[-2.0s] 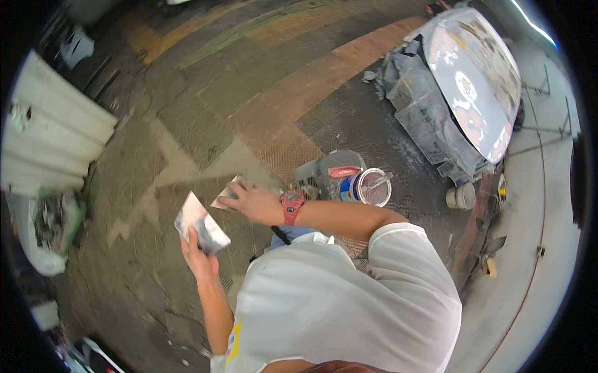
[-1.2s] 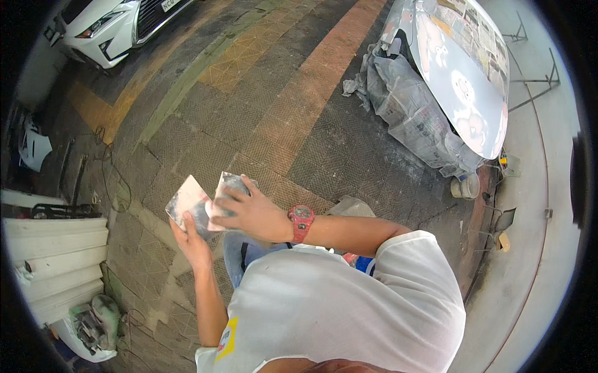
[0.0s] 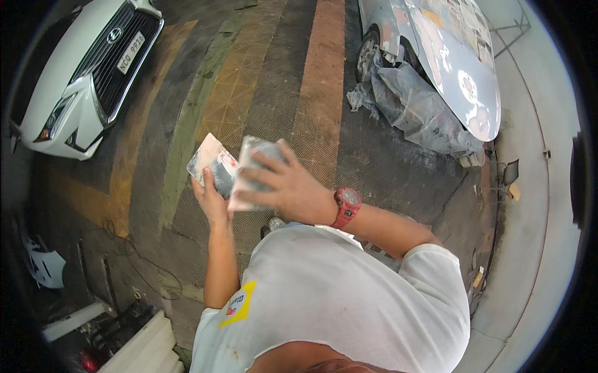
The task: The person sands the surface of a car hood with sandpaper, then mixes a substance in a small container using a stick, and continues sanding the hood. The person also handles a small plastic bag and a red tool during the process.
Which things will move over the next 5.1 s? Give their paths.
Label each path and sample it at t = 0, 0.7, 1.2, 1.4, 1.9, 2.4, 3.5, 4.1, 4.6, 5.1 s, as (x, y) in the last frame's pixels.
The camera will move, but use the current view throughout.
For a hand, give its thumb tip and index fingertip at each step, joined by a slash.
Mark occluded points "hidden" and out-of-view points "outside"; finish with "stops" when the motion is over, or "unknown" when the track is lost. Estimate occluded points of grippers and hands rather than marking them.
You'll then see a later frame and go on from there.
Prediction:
metal putty spreader with pink filler: (213, 166) (248, 52) (258, 26) (262, 18) outside outside outside outside stops
metal putty spreader with pink-coated edge: (256, 173) (281, 74) (297, 26) (272, 15) outside outside outside outside outside outside
left hand: (206, 167)/(206, 159) (238, 50)/(234, 52) (252, 21)/(250, 23) (258, 17)/(260, 19) outside outside outside outside outside outside
right hand: (274, 193)/(245, 191) (288, 66)/(277, 57) (301, 36)/(282, 28) (286, 26)/(270, 14) (277, 3)/outside outside outside outside outside outside

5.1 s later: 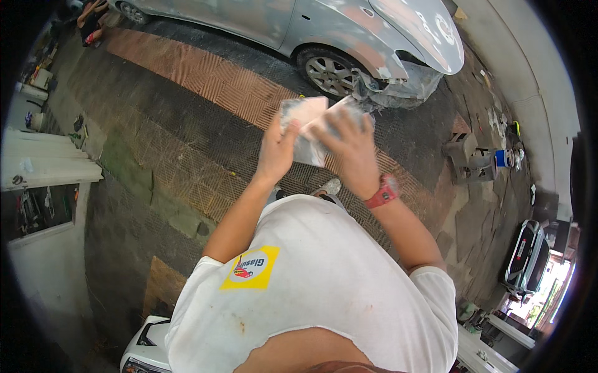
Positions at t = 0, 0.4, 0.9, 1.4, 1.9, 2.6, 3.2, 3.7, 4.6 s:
metal putty spreader with pink filler: (304, 129) (279, 119) (282, 121) (281, 122) (294, 132) (282, 123) (303, 135) (287, 130) (269, 124)
metal putty spreader with pink-coated edge: (336, 124) (300, 159) (328, 144) (324, 141) (330, 130) (308, 163) (341, 127) (329, 137) (320, 150)
left hand: (294, 123)/(293, 111) (272, 121)/(275, 112) (272, 116)/(272, 106) (278, 120)/(275, 110) (284, 125)/(290, 116) (273, 126)/(271, 114) (289, 129)/(291, 121) (275, 125)/(279, 114) (261, 123)/(258, 110)
right hand: (340, 146)/(319, 128) (319, 172)/(296, 156) (332, 151)/(329, 127) (335, 162)/(309, 147) (345, 144)/(334, 122) (321, 184)/(304, 160) (338, 157)/(319, 137) (331, 162)/(316, 137) (321, 172)/(299, 160)

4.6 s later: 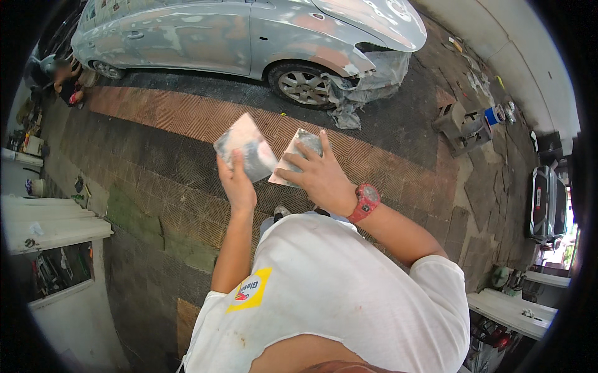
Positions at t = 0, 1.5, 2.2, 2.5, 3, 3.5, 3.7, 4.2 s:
metal putty spreader with pink filler: (246, 148) (270, 143) (330, 129) (358, 113) (371, 89) (357, 77) (320, 54) (320, 56)
metal putty spreader with pink-coated edge: (296, 159) hidden (377, 142) (402, 113) (407, 102) (394, 81) (354, 71) (345, 53)
left hand: (237, 149)/(233, 138) (253, 138)/(255, 131) (324, 117)/(324, 115) (357, 99)/(342, 94) (374, 78)/(361, 76) (354, 62)/(350, 61) (318, 46)/(318, 48) (315, 44)/(322, 48)
right hand: (303, 180)/(279, 173) (307, 148)/(298, 121) (384, 136)/(379, 124) (388, 121)/(389, 107) (400, 116)/(400, 98) (376, 90)/(374, 73) (344, 84)/(337, 66) (337, 64)/(342, 45)

